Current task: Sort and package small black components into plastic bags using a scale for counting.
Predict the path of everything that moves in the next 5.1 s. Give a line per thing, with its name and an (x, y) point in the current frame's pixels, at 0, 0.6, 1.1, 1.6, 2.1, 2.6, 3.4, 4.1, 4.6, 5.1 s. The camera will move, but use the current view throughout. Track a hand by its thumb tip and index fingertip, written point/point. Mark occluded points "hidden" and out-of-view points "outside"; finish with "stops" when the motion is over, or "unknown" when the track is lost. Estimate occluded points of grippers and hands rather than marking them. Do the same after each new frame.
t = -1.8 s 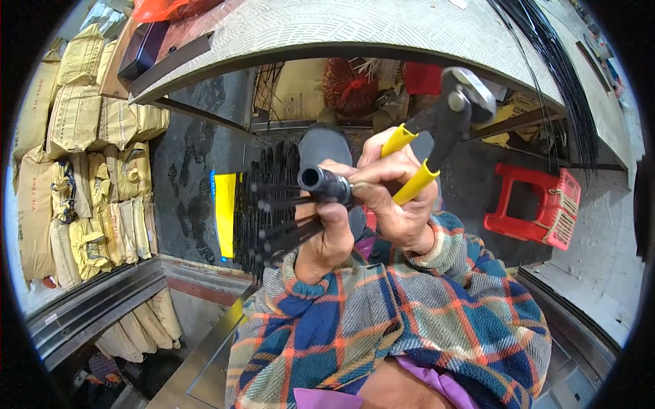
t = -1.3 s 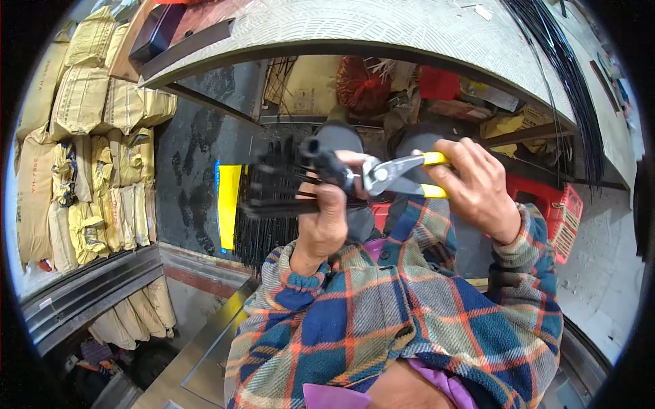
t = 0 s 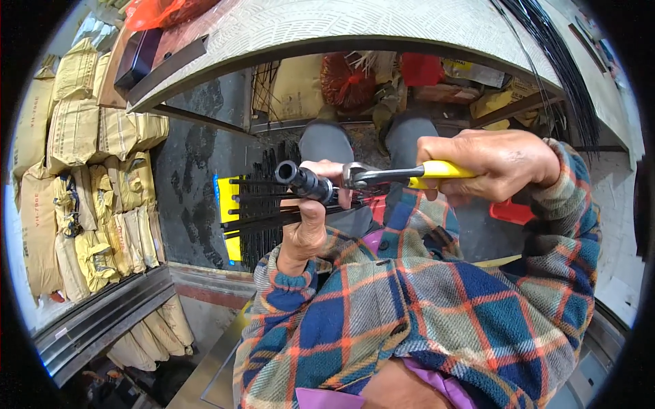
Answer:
yellow-handled end-cutting pliers: (411, 176) (391, 171) (344, 192) (357, 199) (363, 193) (363, 183) (369, 175) (420, 15) stops
wired umbrella rib assembly with black runner: (302, 198) (289, 195) (248, 226) (272, 235) (277, 239) (273, 215) (269, 195) (389, 150) (372, 155) (391, 157)
left hand: (309, 213)/(338, 170) (298, 203)/(333, 162) (298, 276)/(287, 185) (333, 254)/(301, 204) (335, 245)/(313, 211) (282, 235)/(308, 169) (287, 203)/(317, 159) (191, 151)/(220, 149) (389, 163)/(371, 127) (386, 155)/(385, 144)
right hand: (451, 200)/(434, 184) (434, 182)/(405, 166) (381, 191)/(368, 170) (397, 198)/(383, 176) (402, 188)/(391, 171) (407, 186)/(377, 169) (411, 178)/(385, 165) (443, 159)/(406, 97) (350, 178)/(352, 165) (395, 153)/(375, 120)

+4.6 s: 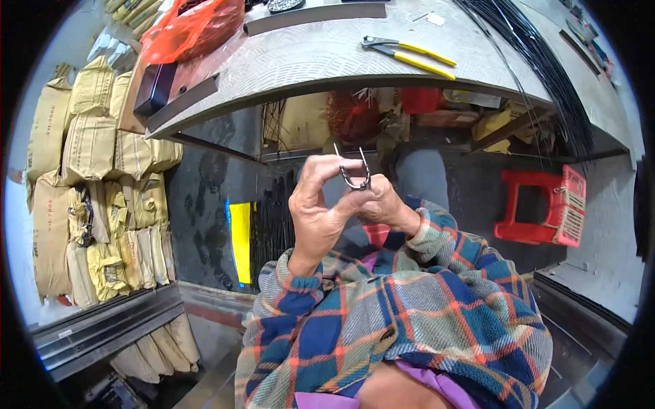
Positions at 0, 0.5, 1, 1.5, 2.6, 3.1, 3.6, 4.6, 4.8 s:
wired umbrella rib assembly with black runner: (358, 188) (367, 191) (341, 169) (289, 186) (290, 172) (346, 119) (374, 104) (377, 112) (381, 112)
small round black plastic cap: hidden hidden (149, 98) hidden (225, 70) (328, 81) (356, 57) (377, 78) (382, 82)
left hand: (369, 196)/(353, 166) (362, 190)/(363, 180) (344, 180)/(332, 154) (294, 191)/(296, 172) (306, 168)/(292, 146) (363, 120)/(351, 104) (390, 108)/(380, 95) (389, 123)/(376, 98) (391, 128)/(375, 97)
right hand: (342, 209)/(344, 197) (371, 188)/(354, 160) (339, 176)/(354, 165) (182, 91)/(180, 91) (234, 56)/(231, 59) (347, 88)/(337, 91) (376, 70)/(370, 73) (390, 111)/(391, 91) (393, 116)/(393, 97)

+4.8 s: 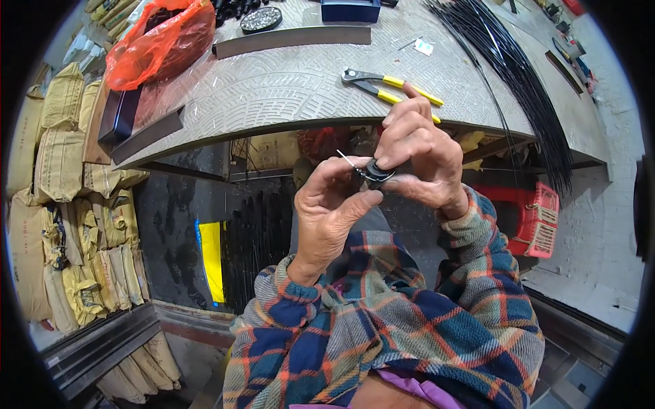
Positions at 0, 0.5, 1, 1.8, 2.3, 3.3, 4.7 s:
yellow-handled end-cutting pliers: (387, 88) (387, 88) (387, 88) (387, 88) (387, 88) (387, 88) (356, 246)
wired umbrella rib assembly with black runner: (368, 181) (351, 234) (335, 280) (314, 277) (312, 259) (329, 284) (299, 278)
small round black plastic cap: (379, 170) (352, 210) (326, 265) (296, 286) (292, 256) (308, 287) (286, 281)
left hand: (378, 199)/(363, 163) (348, 228)/(336, 193) (321, 285)/(311, 250) (298, 301)/(296, 276) (300, 267)/(285, 235) (342, 303)/(327, 274) (290, 295)/(309, 248)
right hand: (381, 187)/(384, 168) (374, 214)/(361, 186) (331, 279)/(344, 260) (318, 298)/(317, 267) (303, 267)/(303, 239) (329, 273)/(324, 267) (380, 232)/(367, 226)

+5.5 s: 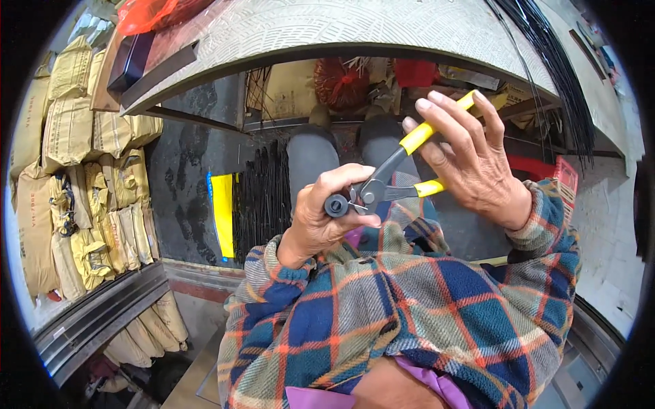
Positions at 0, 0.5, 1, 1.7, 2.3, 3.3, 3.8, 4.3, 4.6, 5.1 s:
yellow-handled end-cutting pliers: (407, 167) (399, 196) (400, 187) (374, 147) outside (316, 78) (452, 147) (442, 184) (422, 168) (395, 174)
wired umbrella rib assembly with black runner: (346, 207) (341, 207) (339, 201) (305, 162) (282, 149) (290, 153) (346, 209) (348, 219) (338, 220) (311, 209)
small round black plastic cap: (336, 206) (335, 205) (335, 199) (300, 158) (280, 147) (287, 149) (343, 208) (345, 217) (334, 219) (308, 208)
left hand: (379, 230)/(363, 172) (371, 247)/(373, 181) (367, 239)/(365, 175) (298, 170)/(320, 132) (273, 152)/(308, 129) (273, 156)/(304, 110) (342, 229)/(367, 179) (348, 242)/(363, 197) (335, 245)/(353, 198) (312, 236)/(329, 187)
right hand: (435, 155)/(415, 130) (439, 225)/(417, 171) (429, 213)/(410, 178) (382, 176)/(378, 173) outside (309, 113)/(291, 100) (377, 197)/(377, 187) (358, 217)/(364, 204) (359, 225)/(357, 207) (324, 214)/(324, 199)

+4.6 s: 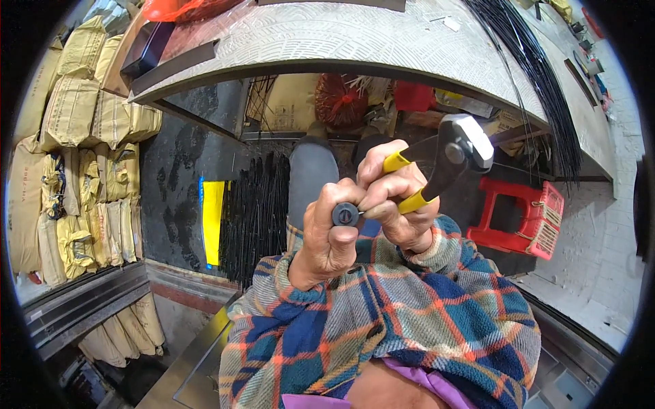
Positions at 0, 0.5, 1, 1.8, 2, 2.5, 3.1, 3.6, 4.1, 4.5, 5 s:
yellow-handled end-cutting pliers: (430, 170) (408, 175) (368, 179) (372, 173) (385, 186) (395, 177) (459, 50) (436, 54) (467, 33) stops
wired umbrella rib assembly with black runner: (348, 216) (323, 206) (295, 192) (305, 187) (309, 193) (316, 184) (177, 214) hidden hidden hidden hidden
small round black plastic cap: (345, 215) (319, 204) (292, 191) (303, 185) (306, 191) (313, 183) (177, 211) hidden hidden hidden hidden
left hand: (347, 236)/(361, 200) (325, 228)/(338, 188) (282, 209)/(316, 181) (302, 199)/(325, 157) (297, 205)/(338, 168) (318, 193)/(337, 158) (185, 233)/(171, 208) (298, 193)/(280, 181) (277, 223)/(275, 217) (291, 222)/(286, 205) (285, 191)/(283, 194)
right hand: (369, 219)/(365, 207) (336, 209)/(335, 197) (391, 177)/(374, 157) (412, 175)/(401, 157) (430, 196)/(404, 182) (430, 185)/(404, 170) (466, 57)/(464, 48) (443, 63)/(449, 58) (440, 45)/(443, 40) (451, 67)/(447, 47) (458, 81)/(455, 64)

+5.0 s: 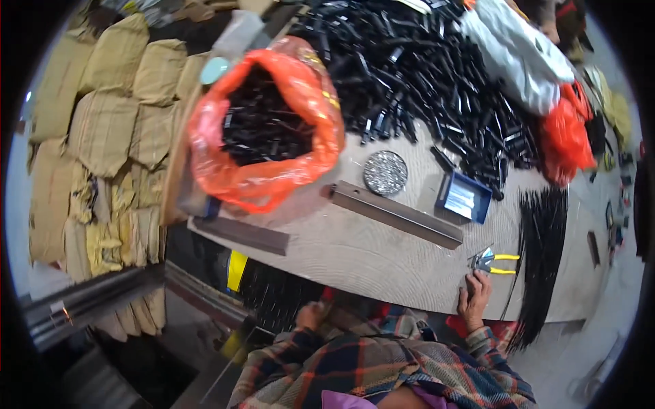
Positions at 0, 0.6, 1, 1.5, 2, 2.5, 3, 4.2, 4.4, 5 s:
dark rectangular metal tin: (198, 199) (198, 199) (202, 192) (207, 183) (188, 190) (270, 267) (472, 267) (504, 230) stops
large bundle of thin black rods: (542, 256) (542, 256) (542, 256) (542, 256) (542, 256) (542, 256) (542, 256) (540, 254) (546, 256) (570, 262)
left hand: (317, 303)/(315, 300) (230, 177)/(233, 161) (218, 150)/(213, 132) (231, 200)/(195, 185) (210, 213)/(205, 214) (273, 308)/(268, 307) (439, 289)/(441, 286) (517, 278)/(509, 274) (523, 276)/(516, 276) (519, 287)/(513, 276)
right hand: (465, 290)/(471, 277) (465, 282)/(472, 270) (462, 284)/(470, 273) (468, 283)/(474, 271) (467, 280)/(473, 268) (464, 280)/(472, 270) (476, 293)/(486, 286) (534, 283)/(540, 281) (524, 292)/(538, 294) (561, 224)/(565, 217)

